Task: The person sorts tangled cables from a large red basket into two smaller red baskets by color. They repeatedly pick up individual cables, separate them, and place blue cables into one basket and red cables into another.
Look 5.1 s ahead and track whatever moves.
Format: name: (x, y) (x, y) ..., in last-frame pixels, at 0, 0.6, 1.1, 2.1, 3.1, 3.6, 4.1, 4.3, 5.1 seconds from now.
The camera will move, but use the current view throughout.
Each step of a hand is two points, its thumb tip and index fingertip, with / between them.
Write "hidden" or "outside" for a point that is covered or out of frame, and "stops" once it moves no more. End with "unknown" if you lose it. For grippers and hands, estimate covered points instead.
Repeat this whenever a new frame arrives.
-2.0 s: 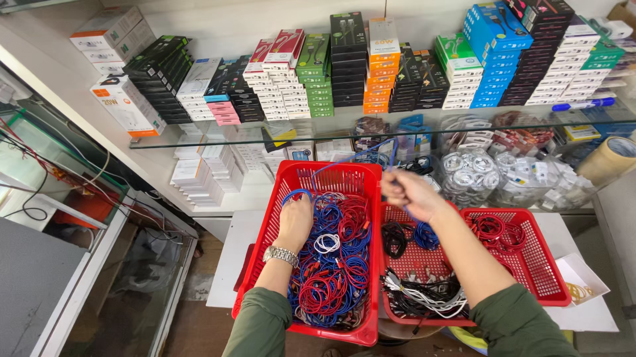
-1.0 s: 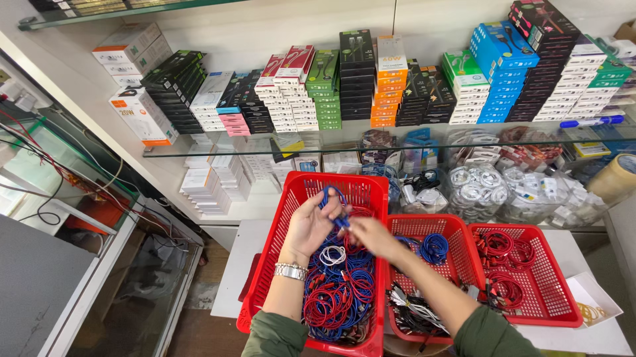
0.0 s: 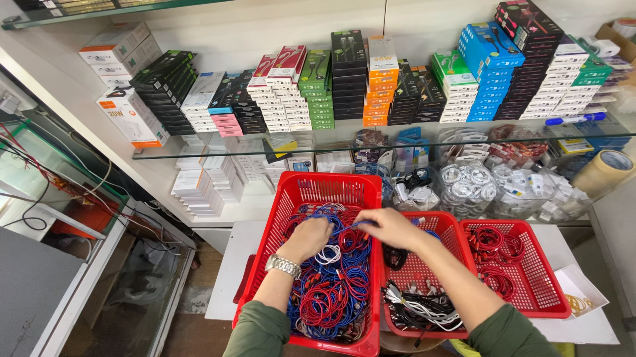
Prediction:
blue braided cable: (333, 222) (314, 206) (349, 225) (391, 222) (427, 237) (420, 240) stops
coiled white cable: (328, 254) (328, 254) (328, 254) (328, 254) (328, 254) (324, 249) (306, 206) stops
left hand: (336, 223)/(325, 230) (320, 194)/(327, 195) (351, 212)/(362, 223) (379, 221)/(375, 217) (411, 235)/(411, 225) (309, 226)/(315, 224) (303, 243)/(300, 237) (307, 241)/(311, 237) (276, 188)/(283, 184)
right hand: (359, 229)/(356, 225) (331, 235)/(329, 231) (352, 225)/(342, 209) (388, 233)/(390, 232) (425, 231)/(425, 212) (336, 258)/(328, 247) (323, 237)/(320, 216) (327, 267)/(323, 255) (332, 212)/(330, 206)

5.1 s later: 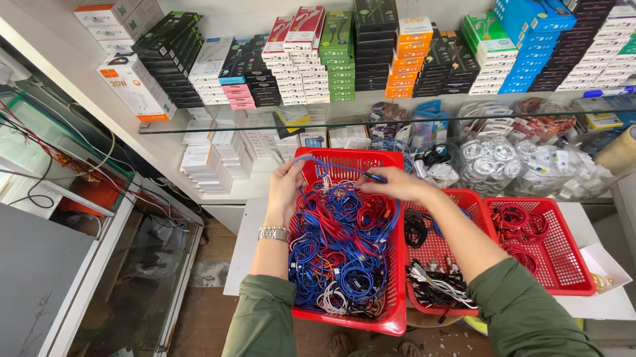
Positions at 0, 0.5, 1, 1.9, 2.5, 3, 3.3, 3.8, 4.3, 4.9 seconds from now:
blue braided cable: (328, 169) (332, 176) (336, 189) (287, 193) (323, 185) (342, 196) (346, 189) (380, 163) (362, 185) (371, 171)
left hand: (302, 162)/(309, 157) (316, 159)/(325, 155) (304, 184)/(321, 196) (274, 178)/(287, 176) (312, 168)/(329, 169) (344, 216)/(343, 212) (306, 196)/(304, 192) (335, 194)/(331, 193) (296, 190)/(295, 187) (275, 181)/(274, 179)
right hand: (362, 189)/(358, 182) (352, 180)/(350, 174) (344, 194)/(339, 185) (352, 205)/(340, 201) (338, 196)/(340, 193) (351, 176)/(354, 182) (392, 178)/(399, 183) (423, 150)/(422, 158) (430, 191)/(431, 203) (485, 190)/(493, 187)

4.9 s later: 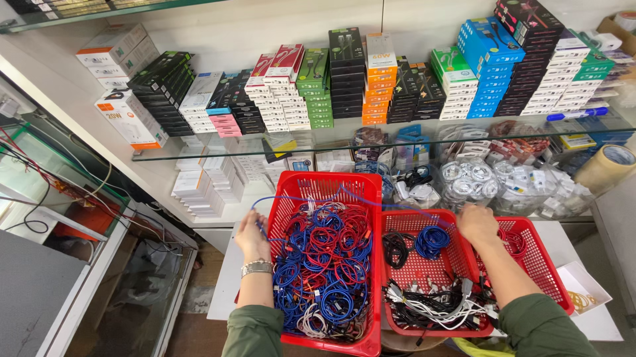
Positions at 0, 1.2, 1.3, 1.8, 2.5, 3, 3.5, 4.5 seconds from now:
blue braided cable: (348, 196) (329, 193) (339, 190) (339, 185) (346, 227) (336, 223) (327, 207) (328, 205)
left hand: (256, 209)/(256, 207) (318, 212)/(310, 218) (315, 207)/(313, 219) (319, 208)/(324, 221) (336, 224)/(345, 237) (337, 217)/(338, 224) (313, 181)/(323, 180) (296, 214)/(288, 221)
right hand: (456, 210)/(465, 208) (349, 180)/(352, 182) (360, 179)/(361, 175) (370, 167)/(368, 169) (363, 203)/(360, 202) (357, 229)/(353, 227) (343, 238)/(341, 248) (420, 203)/(409, 199)

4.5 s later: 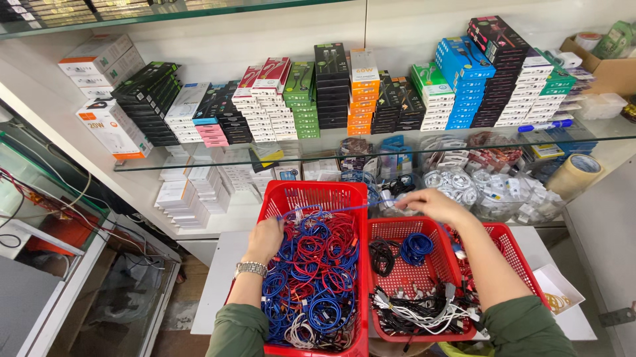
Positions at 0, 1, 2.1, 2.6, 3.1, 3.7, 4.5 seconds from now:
blue braided cable: (318, 211) (332, 228) (314, 207) (332, 228) (323, 223) (344, 219) (411, 229)
left hand: (286, 221)/(278, 227) (322, 215)/(322, 228) (309, 194)/(319, 199) (327, 213)/(329, 227) (317, 217)/(316, 218) (332, 216)/(337, 215) (395, 228)/(393, 222)
right hand: (407, 209)/(396, 205) (346, 231)/(341, 221) (341, 240)/(337, 241) (342, 214)/(329, 210) (351, 217)/(346, 213) (365, 217)/(362, 215) (413, 231)/(404, 216)

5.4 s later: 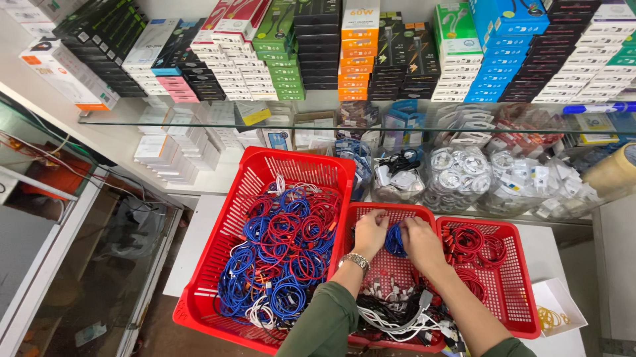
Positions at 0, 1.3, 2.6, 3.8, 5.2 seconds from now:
red braided cable: hidden (280, 229) (275, 187) (251, 204) (266, 217)
left hand: (387, 216)/(383, 210) (248, 205)/(254, 203) (275, 208)/(279, 202) (229, 187)/(261, 199) (269, 189)/(272, 209)
right hand: (405, 232)/(405, 228) (275, 242)/(275, 218) (270, 184)/(267, 165) (259, 205)/(259, 191) (276, 201)/(278, 201)

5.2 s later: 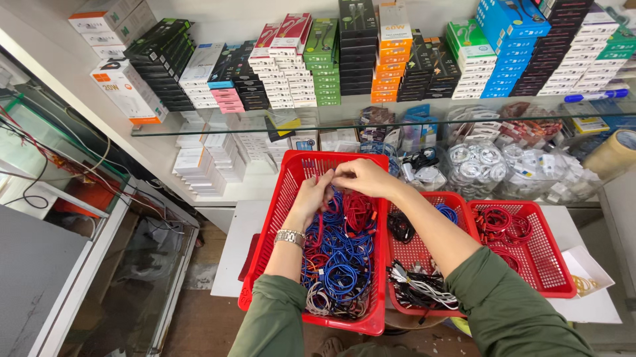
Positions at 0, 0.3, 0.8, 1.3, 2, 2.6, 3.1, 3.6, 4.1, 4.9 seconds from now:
red braided cable: (327, 196) (330, 196) (327, 196) (341, 204) (357, 171) (344, 201) (326, 192) (316, 201) (329, 193) (339, 200)
left hand: (330, 171)/(333, 189) (325, 172)/(337, 174) (321, 185)/(329, 179) (330, 196)/(335, 204) (313, 185)/(312, 188) (311, 173)/(325, 181) (315, 180)/(323, 194) (291, 167)/(307, 161) (319, 197)/(329, 206) (331, 197)/(342, 211)
right hand: (337, 181)/(336, 183) (343, 222)/(341, 213) (335, 183)/(335, 190) (358, 190)/(353, 198) (436, 178)/(430, 187) (364, 189)/(362, 194) (334, 194)/(331, 198) (333, 212)/(329, 217) (355, 165)/(352, 167) (352, 183)/(347, 184)

